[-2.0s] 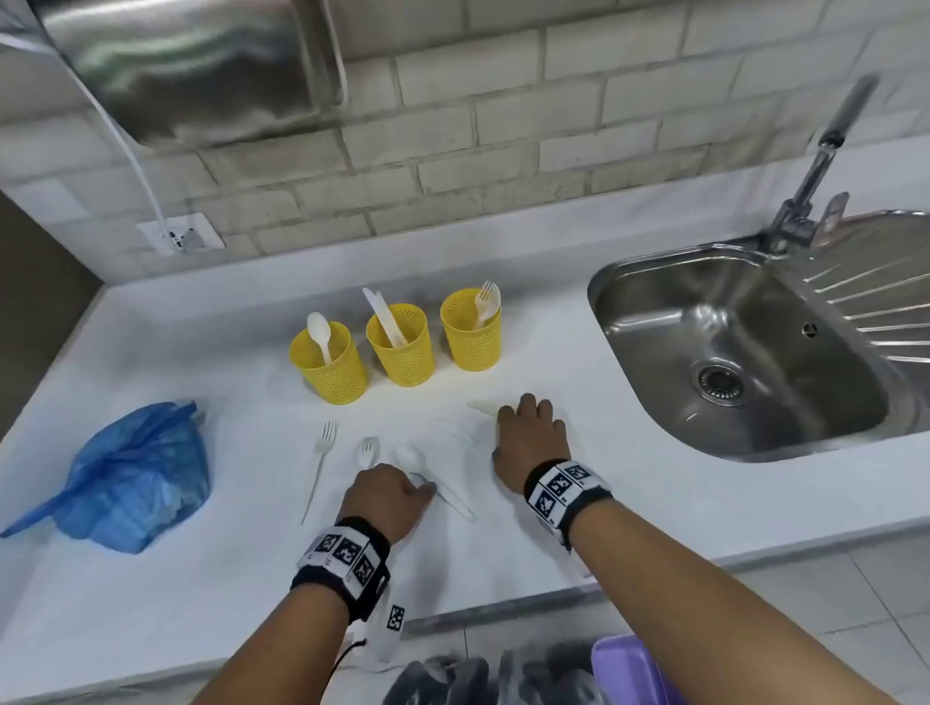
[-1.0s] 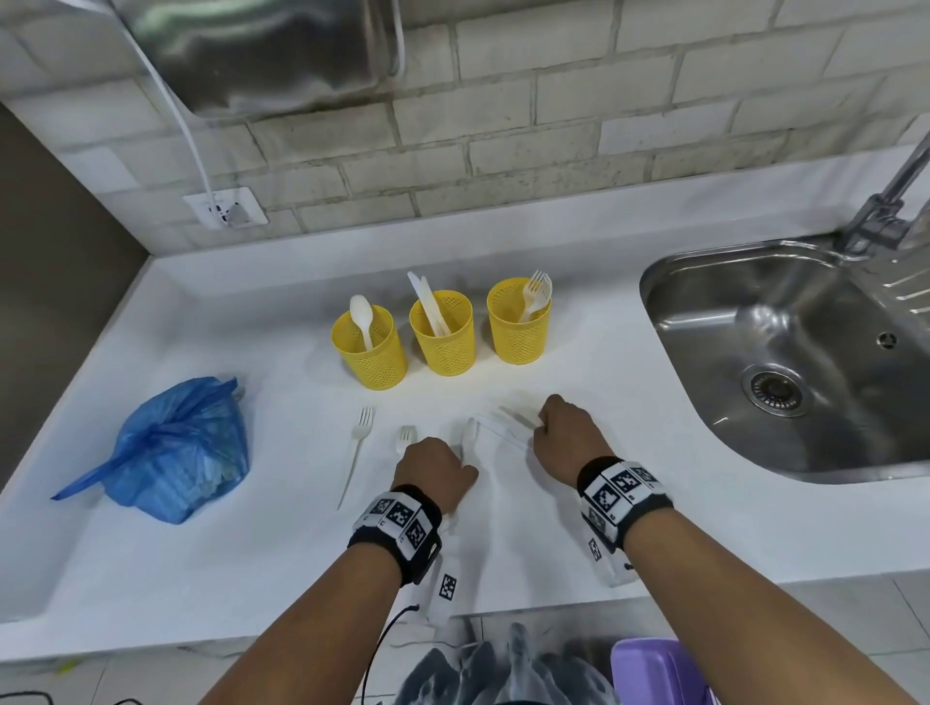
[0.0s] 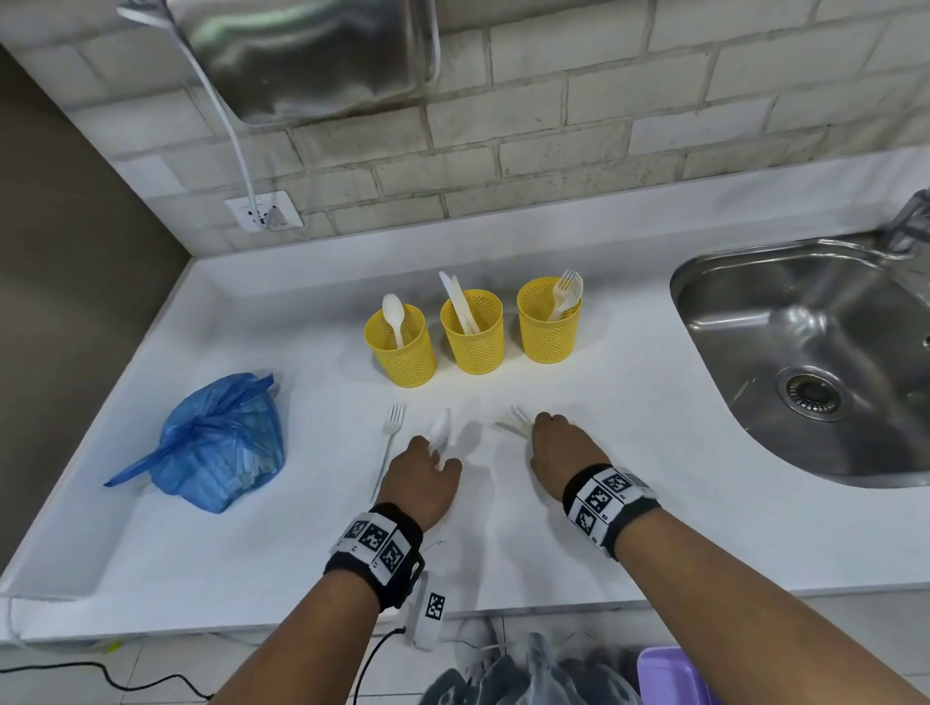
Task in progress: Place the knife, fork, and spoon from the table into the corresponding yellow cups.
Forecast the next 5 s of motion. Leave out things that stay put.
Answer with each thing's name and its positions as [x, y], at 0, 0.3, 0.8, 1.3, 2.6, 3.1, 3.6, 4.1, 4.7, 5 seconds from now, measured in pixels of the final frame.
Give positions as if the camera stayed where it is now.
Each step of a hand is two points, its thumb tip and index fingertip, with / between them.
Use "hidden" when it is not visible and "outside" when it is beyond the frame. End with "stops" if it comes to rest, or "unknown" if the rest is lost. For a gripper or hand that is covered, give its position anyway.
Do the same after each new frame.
white plastic spoon: [437, 439] [421, 428] [437, 427] [421, 409] [428, 384] [428, 360] [384, 316] [389, 305] [408, 296] [423, 296]
white plastic fork: [388, 443] [392, 425] [394, 424] [408, 407] [455, 385] [452, 361] [404, 323] [406, 310] [426, 300] [444, 293]
white plastic fork: [434, 440] [433, 441] [445, 442] [417, 423] [454, 391] [453, 368] [405, 330] [407, 315] [426, 305] [441, 300]
pair of white plastic knives: [519, 424] [513, 431] [489, 431] [492, 422] [481, 373] [483, 330] [478, 277] [470, 266] [454, 289] [455, 292]
left hand: [448, 457]/[435, 459] [439, 466]/[412, 451] [430, 464]/[421, 448] [411, 436]/[408, 431] [456, 403]/[444, 410] [453, 368]/[447, 382] [398, 324]/[409, 327] [400, 314]/[407, 323] [423, 307]/[429, 312] [436, 305]/[445, 310]
right hand: [545, 445]/[544, 433] [533, 440]/[538, 439] [507, 436]/[514, 451] [498, 430]/[508, 445] [470, 392]/[477, 409] [468, 351]/[466, 362] [479, 278]/[464, 288] [472, 253]/[481, 273] [454, 291]/[466, 281] [452, 291]/[450, 309]

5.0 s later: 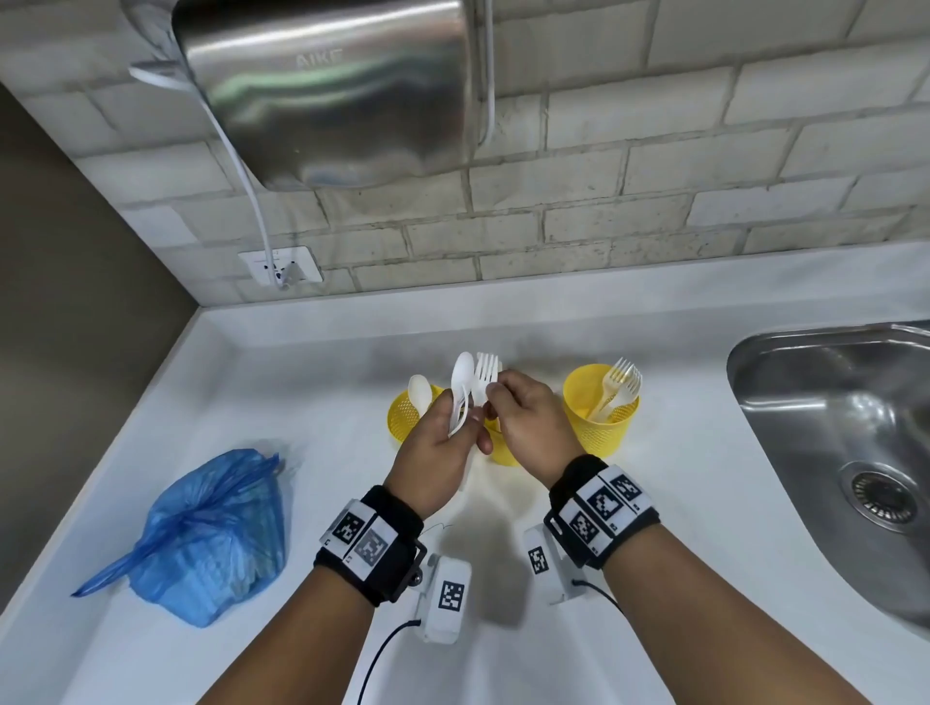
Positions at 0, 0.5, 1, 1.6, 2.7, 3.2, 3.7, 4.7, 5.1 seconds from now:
white plastic spoon: [461, 392] [462, 388] [462, 366] [474, 359] [439, 375] [411, 394] [428, 407] stops
white plastic fork: [484, 387] [540, 363] [498, 414] [544, 413] [588, 393] [588, 393] hidden hidden hidden
white plastic fork: [480, 394] [468, 401] [487, 416] [529, 415] hidden hidden hidden hidden hidden
left hand: [476, 407]/[486, 412] [458, 403]/[462, 411] [489, 379]/[490, 391] [484, 374]/[501, 366] [443, 376]/[458, 371] [409, 403]/[412, 395] [435, 448]/[437, 432] [437, 451]/[442, 431] [439, 456]/[428, 427]
right hand: [495, 388]/[492, 410] [571, 336]/[572, 363] [512, 384]/[510, 406] [540, 366]/[544, 390] [614, 356]/[619, 340] [590, 430]/[592, 422] [570, 439]/[572, 403] [541, 459]/[519, 441] [519, 464]/[508, 443]

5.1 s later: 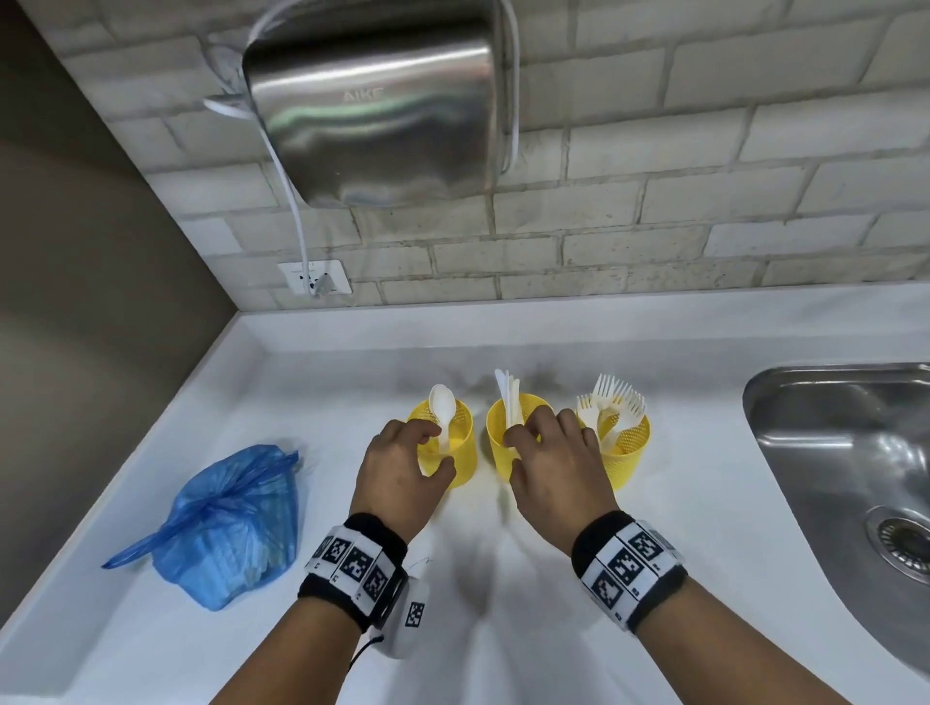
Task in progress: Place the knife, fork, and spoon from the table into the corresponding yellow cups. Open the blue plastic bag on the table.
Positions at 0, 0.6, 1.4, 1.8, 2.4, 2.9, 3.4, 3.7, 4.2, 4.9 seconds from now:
blue plastic bag: [228, 526] [228, 526] [220, 527] [252, 565] [424, 628] [522, 626] [512, 634] [513, 623] [504, 631] [503, 624]
left hand: [448, 461]/[439, 433] [223, 541]/[213, 543] [202, 534]/[195, 521] [230, 581]/[218, 560] [398, 643]/[374, 604] [497, 632]/[482, 580] [489, 622]/[455, 597] [491, 609]/[491, 594] [471, 585]/[467, 598] [458, 570]/[444, 553]
right hand: [525, 475]/[516, 453] [314, 523]/[315, 488] [232, 533]/[250, 493] [273, 572]/[287, 529] [459, 646]/[459, 593] [551, 653]/[559, 596] [575, 591]/[552, 564] [541, 595]/[523, 563] [553, 573]/[557, 583] [556, 562]/[560, 523]

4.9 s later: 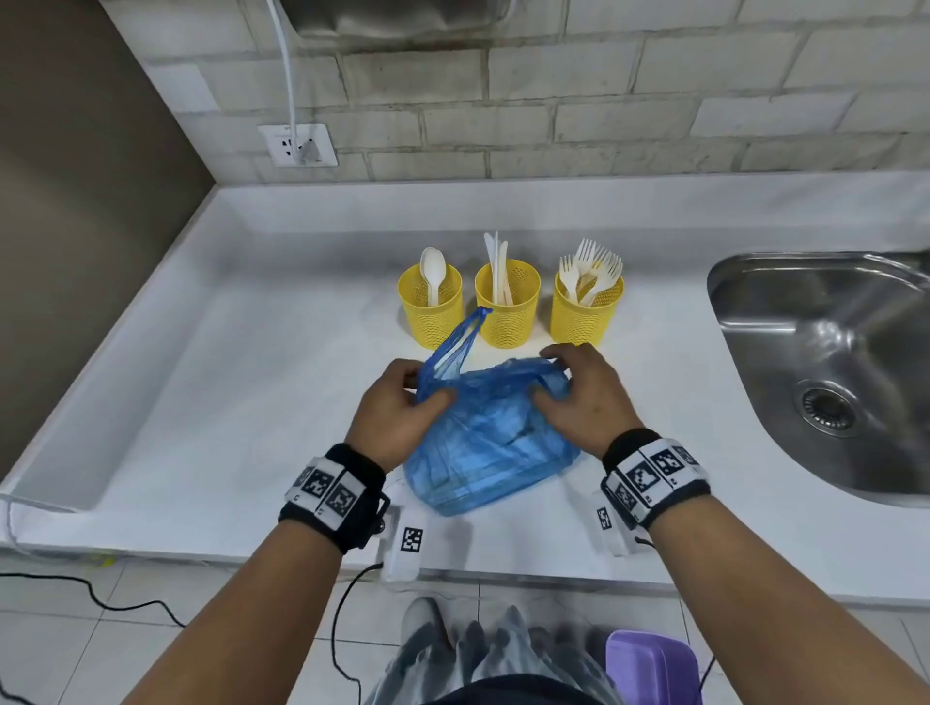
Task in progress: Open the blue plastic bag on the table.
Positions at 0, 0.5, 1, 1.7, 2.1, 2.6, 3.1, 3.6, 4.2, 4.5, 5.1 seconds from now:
blue plastic bag: [488, 435] [491, 431] [497, 452] [477, 414] [474, 413] [493, 422] [484, 417] [485, 430] [485, 440] [490, 422] [490, 433]
bundle of white plastic cutlery: hidden hidden hidden [475, 379] [484, 391] [494, 406] [483, 401] [486, 418] [482, 429] [487, 402] [492, 413]
left hand: [450, 391]/[438, 379] [399, 320]/[370, 296] [483, 421]/[484, 413] [410, 398]/[380, 328] [390, 396]/[395, 366] [457, 393]/[407, 355] [409, 368]/[393, 381] [430, 379]/[389, 386] [395, 427]/[401, 429] [454, 415]/[428, 410] [418, 425]/[415, 428]
right hand: [535, 389]/[540, 361] [573, 328]/[582, 303] [523, 386]/[520, 383] [542, 351]/[552, 368] [567, 360]/[558, 349] [539, 381]/[565, 372] [556, 386]/[552, 374] [550, 388]/[579, 379] [569, 399]/[564, 395] [539, 338]/[549, 332] [564, 394]/[576, 376]

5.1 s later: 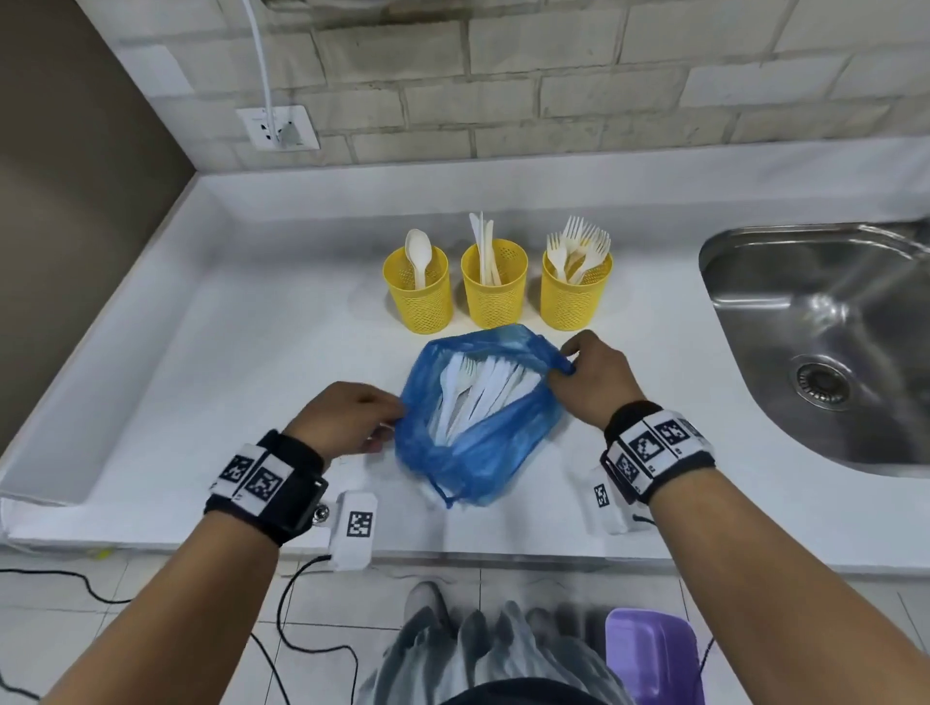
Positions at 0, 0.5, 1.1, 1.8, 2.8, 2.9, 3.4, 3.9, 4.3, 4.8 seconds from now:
left hand: [406, 408]/[403, 411] [431, 354]/[444, 368] [441, 336]/[439, 363] [409, 357]/[421, 380] [411, 420]/[415, 437] [423, 434]/[416, 440] [403, 452]/[395, 418] [413, 364]/[420, 365] [435, 354]/[426, 356] [425, 353]/[402, 391]
right hand: [553, 373]/[566, 354] [540, 370]/[542, 383] [541, 317]/[533, 347] [550, 358]/[558, 360] [532, 421]/[537, 470] [511, 432]/[522, 466] [546, 447]/[543, 431] [529, 341]/[533, 361] [510, 333]/[521, 350] [540, 330]/[557, 367]

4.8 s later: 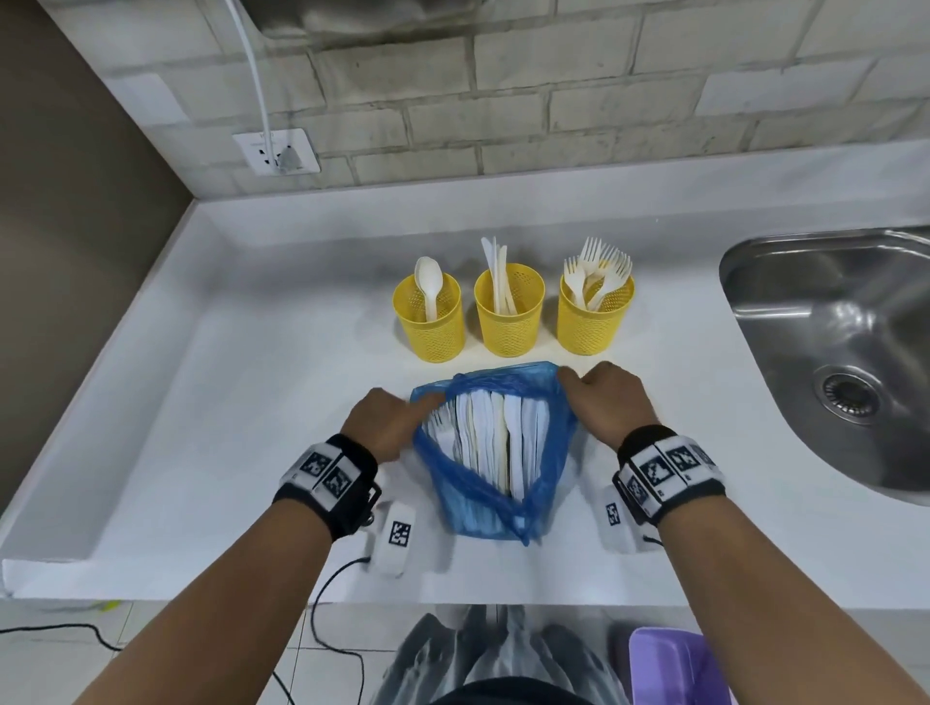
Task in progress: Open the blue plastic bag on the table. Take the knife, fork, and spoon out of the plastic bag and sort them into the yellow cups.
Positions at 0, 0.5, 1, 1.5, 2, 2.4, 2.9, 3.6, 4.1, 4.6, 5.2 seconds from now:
blue plastic bag: [494, 451] [496, 460] [501, 468] [522, 457] stops
bundle of white plastic cutlery: [493, 438] [493, 438] [493, 438] [483, 422] [491, 419] [501, 428] [510, 424] [507, 425] [507, 425] [513, 418] [519, 405]
left hand: [441, 390]/[418, 429] [427, 488]/[425, 494] [447, 462]/[439, 478] [467, 445]/[439, 471] [496, 443]/[467, 445] [487, 446]/[457, 432] [485, 434]/[474, 427] [501, 445]/[472, 440] [499, 442]/[484, 441] [505, 433]/[488, 432] [502, 419]/[482, 402]
right hand: [561, 362]/[580, 400] [559, 499]/[562, 493] [492, 447]/[488, 444] [484, 453]/[514, 422] [510, 439]/[534, 424] [527, 431]/[562, 407] [535, 420]/[540, 428] [517, 414]/[525, 410] [501, 413]/[508, 408] [504, 413]/[513, 407] [533, 378]/[540, 376]

